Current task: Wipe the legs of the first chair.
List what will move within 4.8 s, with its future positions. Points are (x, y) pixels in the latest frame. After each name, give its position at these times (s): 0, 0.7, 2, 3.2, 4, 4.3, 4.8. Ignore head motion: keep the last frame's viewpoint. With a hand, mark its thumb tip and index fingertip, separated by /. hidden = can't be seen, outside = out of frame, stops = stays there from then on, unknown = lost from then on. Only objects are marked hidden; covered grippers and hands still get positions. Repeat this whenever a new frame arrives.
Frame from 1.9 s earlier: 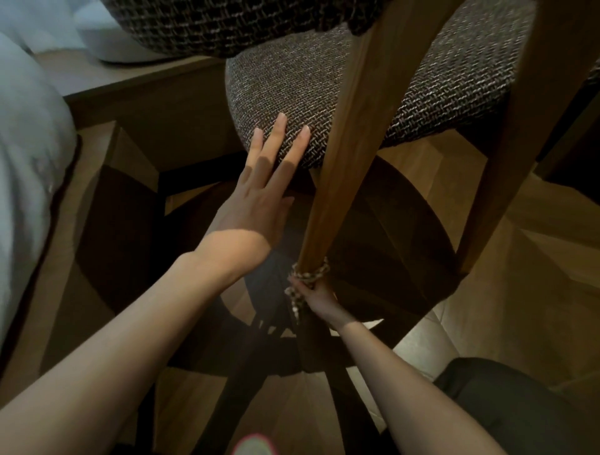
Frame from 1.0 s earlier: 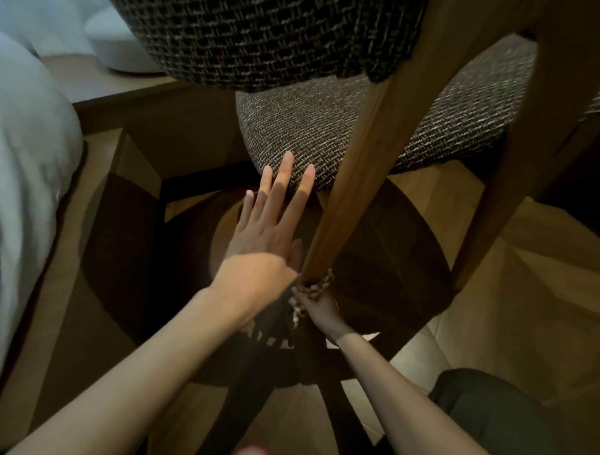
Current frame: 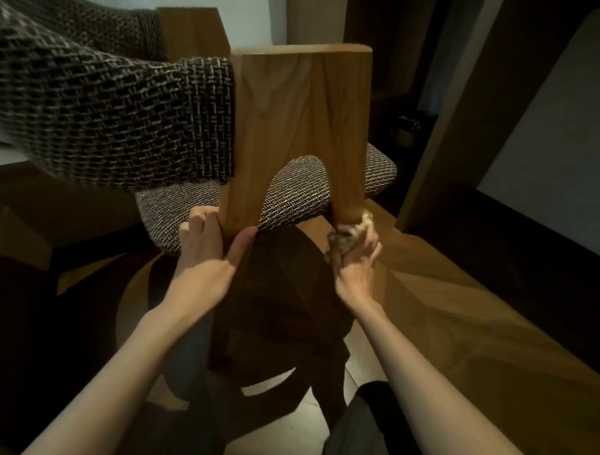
checkered cloth: (349, 238) (350, 269) (353, 232) (351, 237) (352, 261) (353, 251) (396, 220)
left hand: (251, 229)/(225, 219) (261, 220)/(222, 202) (316, 253)/(319, 193) (301, 225)/(315, 181) (300, 231)/(318, 183) stops
right hand: (332, 247)/(367, 223) (334, 270)/(361, 251) (332, 244)/(356, 218) (331, 242)/(358, 220) (330, 259)/(349, 244) (333, 257)/(357, 235) (387, 217)/(399, 211)

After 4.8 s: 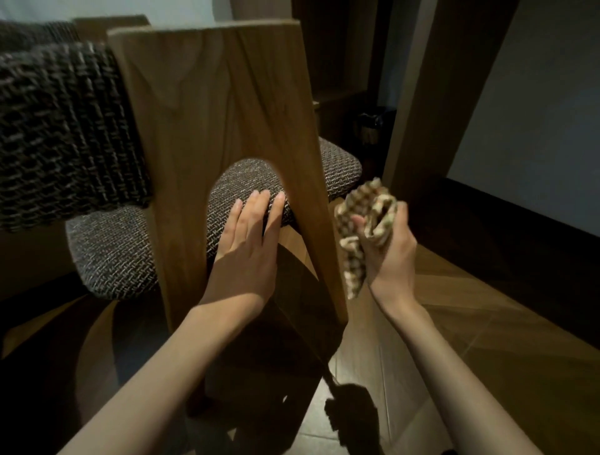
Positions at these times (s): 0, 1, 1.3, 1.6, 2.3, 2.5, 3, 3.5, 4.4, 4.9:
checkered cloth: (366, 220) (324, 213) (315, 196) (327, 255) (333, 297) (327, 265) (335, 308) (330, 279) (180, 176) outside
wooden chair with woven upholstery: (197, 192) (197, 192) (197, 192) (197, 192) (197, 192) (197, 192) (197, 192) (197, 192) (197, 192) (113, 200)
left hand: (262, 251)/(274, 194) (273, 255)/(272, 194) (263, 264)/(267, 204) (274, 264)/(271, 203) (277, 271)/(286, 203) (271, 272)/(286, 208) (267, 270)/(290, 213) (266, 268)/(286, 212) (22, 266)/(13, 192) outside
right hand: (354, 218)/(367, 210) (331, 233)/(337, 205) (310, 211)/(334, 187) (318, 268)/(333, 252) (330, 300)/(338, 290) (319, 278)/(336, 252) (321, 308)/(345, 289) (321, 287)/(340, 259) (153, 199)/(166, 135) outside

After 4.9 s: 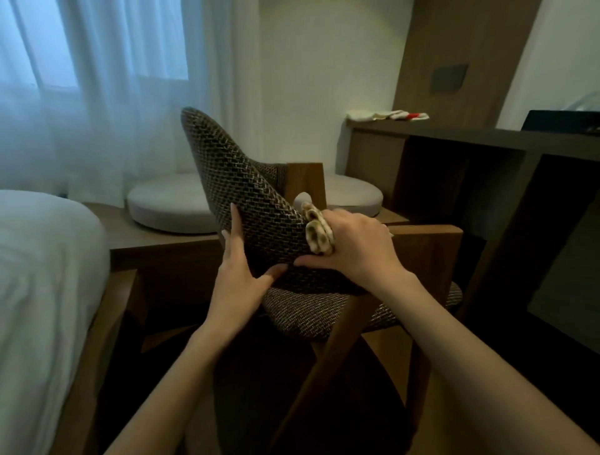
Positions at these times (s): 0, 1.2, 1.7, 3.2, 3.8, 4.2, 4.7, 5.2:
checkered cloth: (316, 228) (378, 206) (490, 221) (494, 358) (459, 383) (514, 370) (484, 417) (487, 322)
wooden chair with woven upholstery: (319, 281) (358, 261) (421, 265) stops
left hand: (289, 263)/(232, 200) (346, 239)/(300, 176) (436, 260)/(410, 203) (481, 320)/(483, 299) (472, 372)/(464, 335) (482, 425)/(483, 414) (471, 369)/(476, 362) (476, 292)/(473, 285)
right hand: (294, 259)/(319, 231) (349, 232)/(376, 220) (460, 243)/(476, 232) (488, 301)/(487, 308) (495, 379)/(502, 383) (547, 324)/(517, 339) (497, 361)/(511, 341) (522, 296)/(516, 295)

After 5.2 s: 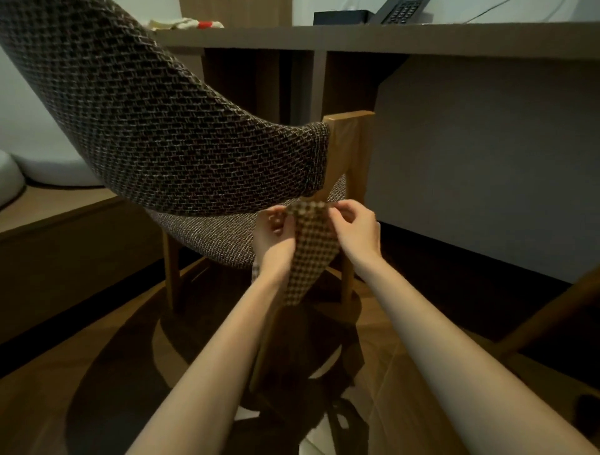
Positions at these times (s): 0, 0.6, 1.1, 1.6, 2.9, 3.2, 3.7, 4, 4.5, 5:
checkered cloth: (307, 244) (261, 293) (271, 313) (269, 315) (252, 250) (253, 254) (228, 250) (230, 257) (135, 245) hidden
left hand: (291, 216)/(287, 209) (286, 291)/(282, 284) (274, 326)/(271, 313) (278, 323)/(271, 302) (261, 264)/(249, 235) (267, 263)/(277, 240) (211, 268)/(221, 233) (220, 297)/(233, 256) (100, 218)/(129, 202) unknown
right hand: (330, 205)/(326, 205) (298, 282)/(299, 279) (290, 306)/(289, 298) (288, 306)/(274, 317) (273, 257)/(267, 235) (313, 230)/(306, 207) (278, 225)/(301, 162) (266, 234)/(296, 175) (198, 241)/(200, 248) unknown

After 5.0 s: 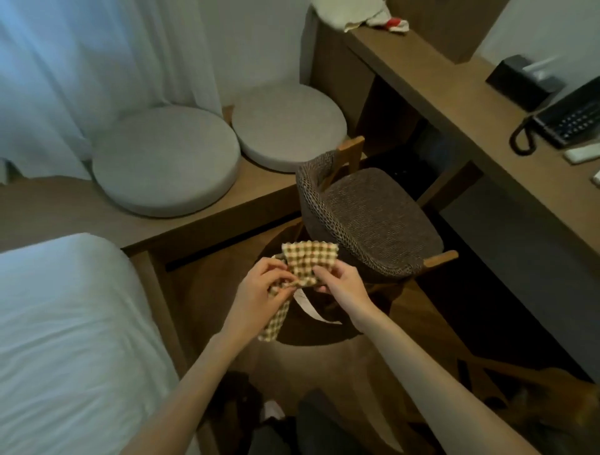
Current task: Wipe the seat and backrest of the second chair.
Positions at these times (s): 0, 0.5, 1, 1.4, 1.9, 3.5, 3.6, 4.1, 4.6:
checkered cloth: (302, 267) (304, 152) (355, 124) (391, 155) (314, 221) (329, 255) (325, 242) (320, 248) (312, 248)
left hand: (292, 291)/(295, 277) (302, 146)/(297, 140) (353, 108)/(364, 101) (383, 144)/(382, 145) (322, 210)/(326, 215) (318, 219)/(338, 228) (320, 219)/(337, 230) (324, 217)/(334, 229) (324, 216)/(335, 228)
right hand: (314, 266)/(307, 262) (325, 137)/(319, 129) (377, 102)/(373, 101) (406, 161)/(405, 163) (333, 243)/(335, 239) (327, 241)/(334, 255) (324, 232)/(335, 243) (320, 241)/(321, 238) (321, 248)/(325, 264)

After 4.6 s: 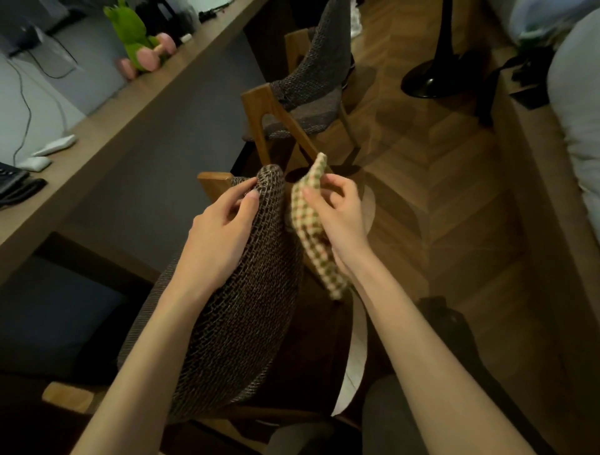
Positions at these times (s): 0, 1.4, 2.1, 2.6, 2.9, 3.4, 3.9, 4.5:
checkered cloth: (311, 220) (310, 261) (308, 293) (293, 229) (296, 317) (282, 279) (233, 335) (228, 403)
left hand: (255, 187)/(261, 172) (271, 195)/(267, 164) (269, 193)/(265, 164) (247, 201)/(254, 174) (196, 281)/(219, 247) (162, 354)/(186, 305) (160, 401)/(159, 360) (167, 397)/(160, 358)
right hand: (304, 189)/(318, 177) (299, 207)/(289, 212) (308, 244)/(297, 248) (286, 228)/(273, 225) (301, 253)/(294, 248) (274, 291)/(278, 273) (255, 292)/(260, 272) (256, 328)/(265, 301)

